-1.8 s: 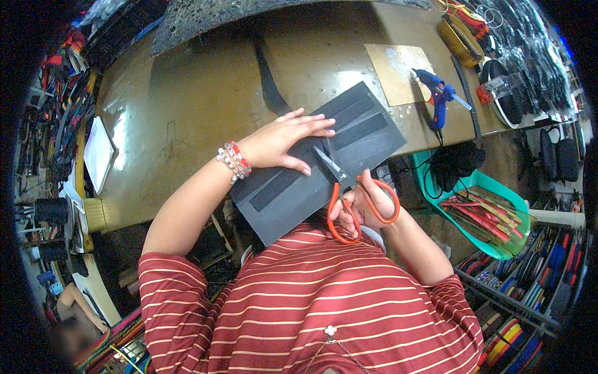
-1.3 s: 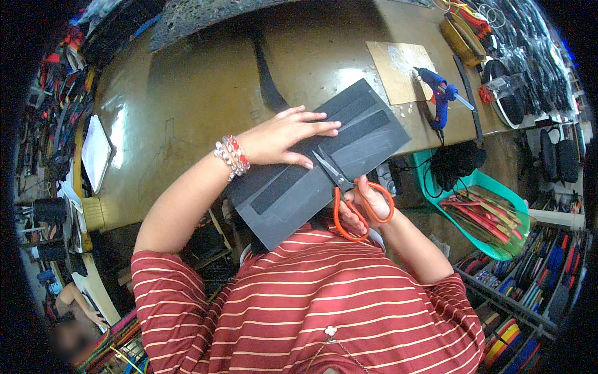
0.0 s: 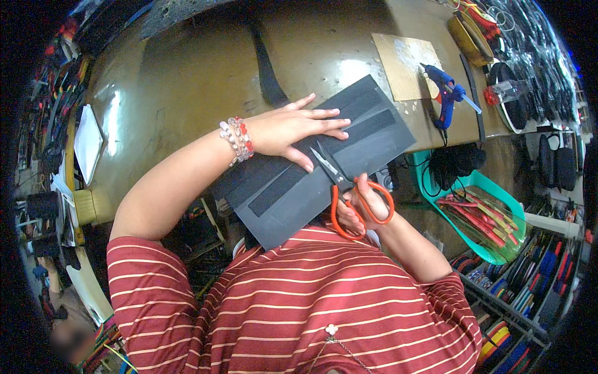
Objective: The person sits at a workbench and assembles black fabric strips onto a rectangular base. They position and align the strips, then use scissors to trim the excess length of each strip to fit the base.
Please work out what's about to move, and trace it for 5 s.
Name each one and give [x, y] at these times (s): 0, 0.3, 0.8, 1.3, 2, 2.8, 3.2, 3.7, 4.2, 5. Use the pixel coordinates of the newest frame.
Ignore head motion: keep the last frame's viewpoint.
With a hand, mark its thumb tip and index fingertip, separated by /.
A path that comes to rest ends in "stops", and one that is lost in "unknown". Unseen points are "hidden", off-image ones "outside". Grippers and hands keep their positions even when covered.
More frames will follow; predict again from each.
orange-handled scissors: [348, 186] [347, 186] [349, 183] [352, 187] [353, 184] [356, 185] [468, 160] [470, 101] stops
dark rectangular base with black strips: [313, 159] [313, 159] [313, 153] [313, 154] [313, 156] [313, 157] [306, 147] [303, 142] [285, 136] [265, 135]
left hand: [308, 174]/[345, 136] [311, 173]/[346, 134] [306, 214]/[317, 199] unknown
right hand: [367, 171]/[355, 217] [367, 171]/[357, 217] [366, 166]/[358, 212] [368, 169]/[360, 216] [371, 166]/[365, 213] [371, 167]/[370, 209] [463, 155]/[444, 164] [509, 109]/[521, 84] outside [284, 56]/[280, 48]

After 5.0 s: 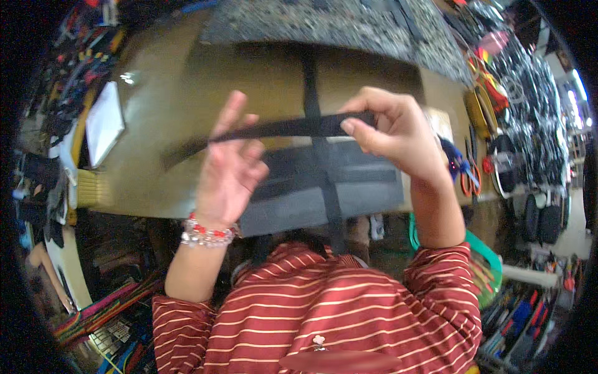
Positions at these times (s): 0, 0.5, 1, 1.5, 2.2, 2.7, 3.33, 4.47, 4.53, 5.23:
black fabric strip: [276, 128] [362, 182] [342, 198] [338, 198] [329, 196] [331, 191] [328, 193] [330, 189] stops
left hand: [218, 158]/[244, 121] [262, 196]/[263, 178] [254, 196]/[256, 184] [269, 209]/[257, 185] [269, 206]/[264, 183] [312, 194]/[308, 186] [322, 206]/[318, 195] [322, 197]/[317, 184] stops
right hand: [354, 122]/[347, 110] [335, 179]/[334, 172] [310, 198]/[316, 193] [319, 195]/[326, 189] [317, 193]/[326, 188] [346, 184]/[351, 183] [343, 185]/[348, 182] [383, 189]/[386, 192] [382, 189]/[385, 192] [354, 212]/[357, 190]

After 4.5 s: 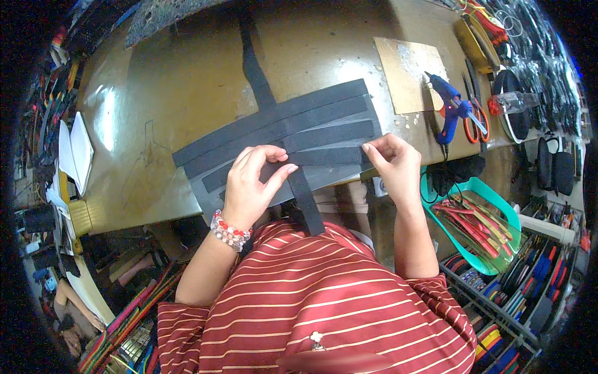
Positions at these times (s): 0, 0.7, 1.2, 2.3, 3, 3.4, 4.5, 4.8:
black fabric strip: [299, 157] [302, 159] [287, 163] [287, 166] [289, 162] [284, 165] [288, 162] [289, 162]
left hand: [290, 169]/[280, 156] [292, 170]/[282, 155] [289, 201]/[272, 158] [294, 197]/[282, 157] [273, 176]/[300, 163] [284, 173]/[300, 165] [282, 172]/[294, 165] [275, 174]/[291, 166]
right hand: [366, 147]/[371, 149] [334, 179]/[331, 154] [320, 180]/[304, 153] [312, 181]/[292, 159] [473, 154]/[476, 139] [476, 131]/[465, 124] [497, 182]/[495, 186] [495, 164]/[497, 160]

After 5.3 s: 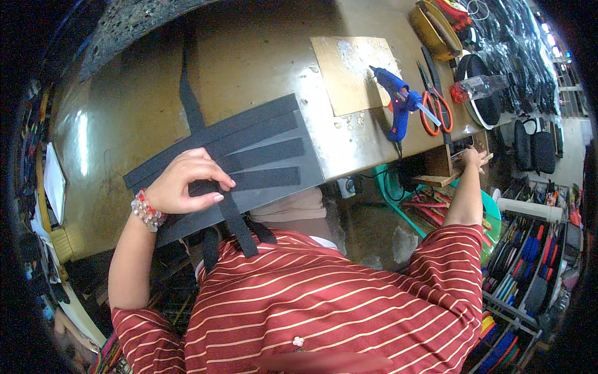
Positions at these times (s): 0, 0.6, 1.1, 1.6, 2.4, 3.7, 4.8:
left hand: [218, 199]/[229, 186] [213, 193]/[228, 186] [212, 190]/[227, 185] [211, 191]/[226, 187] [211, 186]/[226, 183] [209, 187]/[224, 186] [228, 193]/[233, 186]
right hand: [468, 147]/[475, 149] [464, 177]/[456, 172] [466, 150]/[469, 146] [468, 149]/[473, 145] [456, 157]/[451, 148] [466, 150]/[470, 147] [471, 124]/[474, 119]

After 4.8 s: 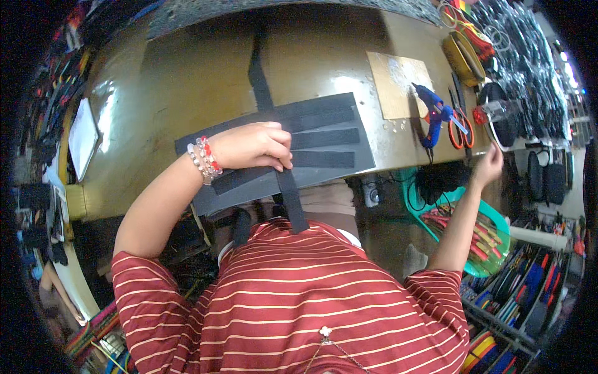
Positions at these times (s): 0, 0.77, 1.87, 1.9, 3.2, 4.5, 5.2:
orange-handled scissors: [459, 120] [485, 115] [325, 200] [324, 200] [327, 196] [328, 194] [322, 192]
dark rectangular base with black strips: [278, 151] [277, 150] [286, 162] [286, 162] [285, 164] [286, 164] hidden
black fabric strip: [285, 162] [290, 153] [298, 173] [298, 173] [299, 172] [298, 171] hidden
left hand: [281, 172]/[285, 167] [283, 162]/[292, 154] [283, 189]/[315, 156] [283, 189]/[315, 156] [280, 187]/[319, 154] [283, 186]/[319, 153] unknown
right hand: [489, 144]/[492, 140] [488, 115]/[498, 119] [335, 197]/[329, 228] [333, 196]/[327, 227] [348, 175]/[332, 225] [348, 172]/[336, 220] [346, 165]/[329, 220]

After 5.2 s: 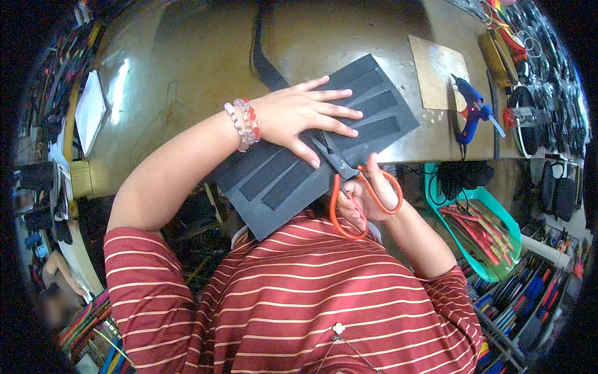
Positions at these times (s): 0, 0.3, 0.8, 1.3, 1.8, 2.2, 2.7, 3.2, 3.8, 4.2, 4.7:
orange-handled scissors: [352, 178] [361, 186] [354, 180] [364, 188] [452, 174] [479, 200] [377, 201] [367, 191] [365, 191] [365, 193] [416, 208]
dark rectangular base with black strips: hidden hidden hidden hidden [317, 138] [312, 137] [308, 124] [308, 119] stops
black fabric strip: hidden hidden hidden hidden [326, 147] [325, 147] [323, 129] [325, 131] [323, 131] [323, 130] [324, 124]
right hand: [380, 151]/[356, 208] [386, 160]/[366, 214] [376, 159]/[360, 210] [379, 172]/[376, 214] [470, 177]/[428, 186] [492, 200]/[468, 168] [381, 213]/[373, 216] [368, 198]/[362, 210] [374, 186]/[358, 209] [365, 188]/[365, 213] [389, 221]/[404, 200]

